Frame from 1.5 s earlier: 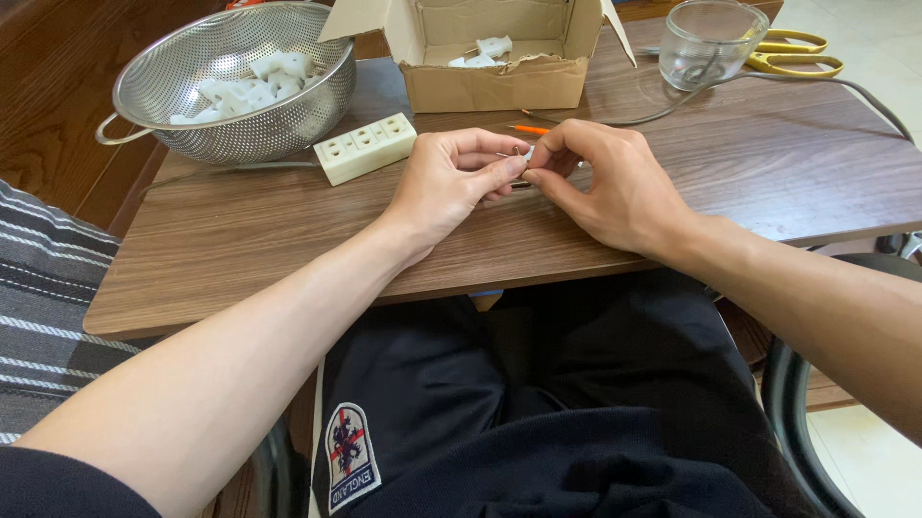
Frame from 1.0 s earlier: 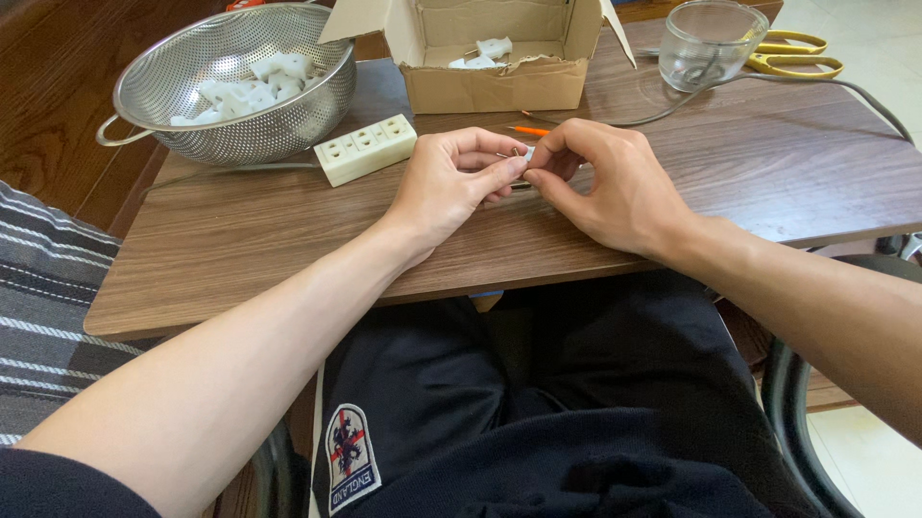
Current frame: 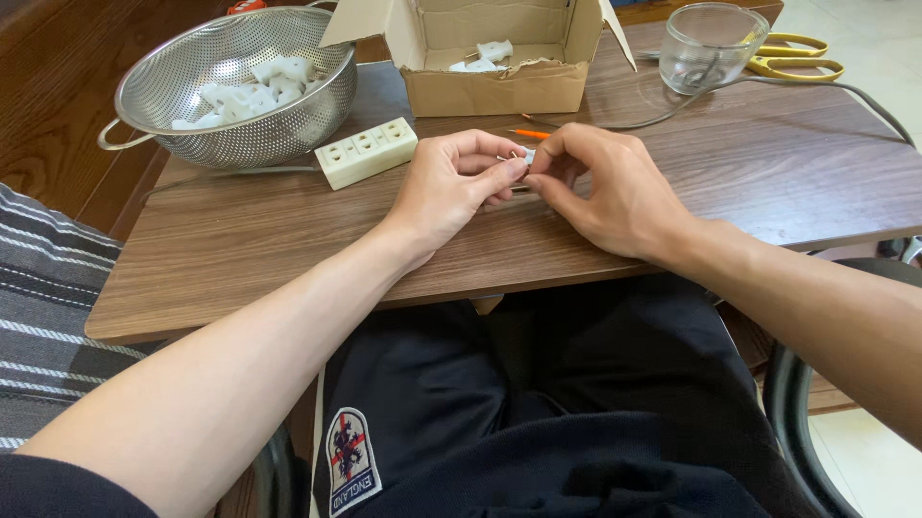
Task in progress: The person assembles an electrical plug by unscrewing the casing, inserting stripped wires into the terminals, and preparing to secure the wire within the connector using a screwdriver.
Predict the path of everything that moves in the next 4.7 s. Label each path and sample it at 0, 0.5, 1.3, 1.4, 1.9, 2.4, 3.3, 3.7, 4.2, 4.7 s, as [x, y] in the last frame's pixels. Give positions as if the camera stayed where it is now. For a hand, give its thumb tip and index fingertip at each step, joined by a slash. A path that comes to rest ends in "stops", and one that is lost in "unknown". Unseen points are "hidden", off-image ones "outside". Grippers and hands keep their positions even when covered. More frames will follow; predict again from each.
right hand: [539, 184]/[537, 172] [541, 174]/[540, 164] [543, 171]/[543, 143] [540, 176]/[541, 149] [543, 176]/[542, 149] [540, 172]/[537, 159] stops

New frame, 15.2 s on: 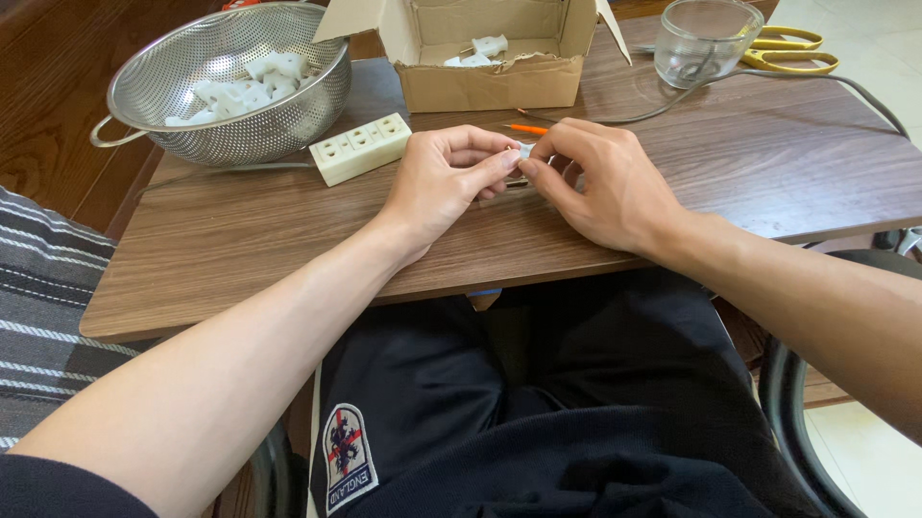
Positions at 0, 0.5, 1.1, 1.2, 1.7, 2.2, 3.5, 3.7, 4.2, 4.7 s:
small brass plug pin with screw: [511, 148] [510, 147] [478, 121] [472, 118] [460, 117] [459, 118] [492, 130] [494, 132] [497, 137] [502, 140]
grey cable with stripped ends: [693, 88] [693, 88] [693, 88] [693, 88] [694, 91] [713, 124] [696, 128] [700, 141] [703, 170] [693, 184]
left hand: [519, 155]/[516, 144] [518, 154]/[517, 142] [468, 116]/[469, 118] [460, 114]/[459, 115] [453, 110]/[452, 108] [450, 115]/[452, 103] [497, 136]/[492, 116] [501, 142]/[499, 117] [512, 148]/[505, 120] [520, 151]/[512, 127]
right hand: [530, 165]/[536, 172] [530, 161]/[537, 174] [560, 134]/[553, 129] [564, 133]/[559, 122] [563, 138]/[565, 142] [562, 109]/[582, 137] [530, 127]/[530, 145] [534, 128]/[535, 148] [541, 141]/[542, 131] [526, 141]/[534, 138]

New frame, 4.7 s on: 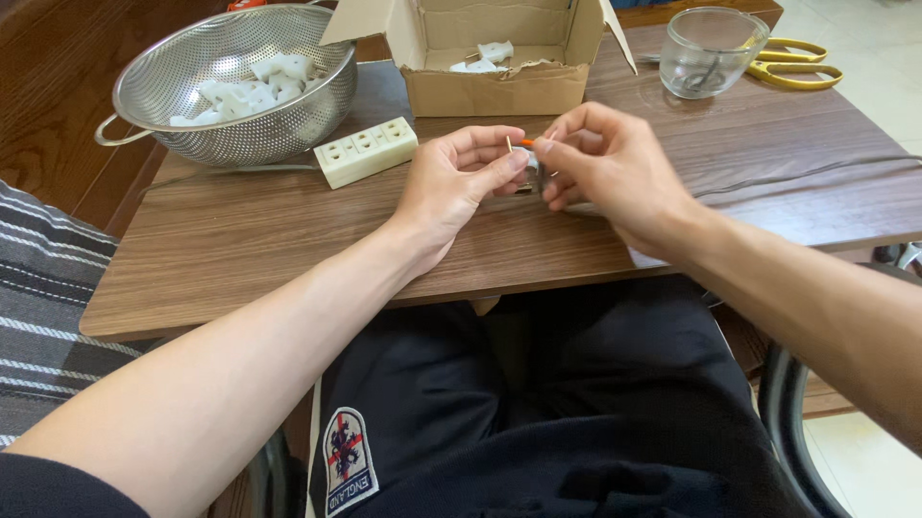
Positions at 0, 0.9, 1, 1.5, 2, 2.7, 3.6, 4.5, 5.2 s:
small brass plug pin with screw: [510, 145] [513, 156] [517, 156] [513, 157] [517, 158] [518, 155] [528, 161] [539, 171] [537, 170]
grey cable with stripped ends: [702, 193] [697, 179] [697, 178] [694, 174] [586, 216] [578, 218] [586, 235] [593, 241] [596, 238]
left hand: [527, 156]/[519, 132] [539, 163]/[532, 144] [539, 164]/[534, 145] [534, 165]/[533, 151] [533, 166]/[541, 162] [532, 159]/[536, 151] [539, 167]/[544, 171] [541, 181]/[546, 175] [540, 177]/[547, 173]
right hand: [534, 147]/[542, 144] [542, 146]/[539, 158] [545, 150]/[540, 162] [543, 155]/[544, 163] [551, 155]/[550, 159] [553, 159]/[550, 168] [550, 138]/[544, 144] [551, 164]/[555, 167] [552, 170]/[547, 157]

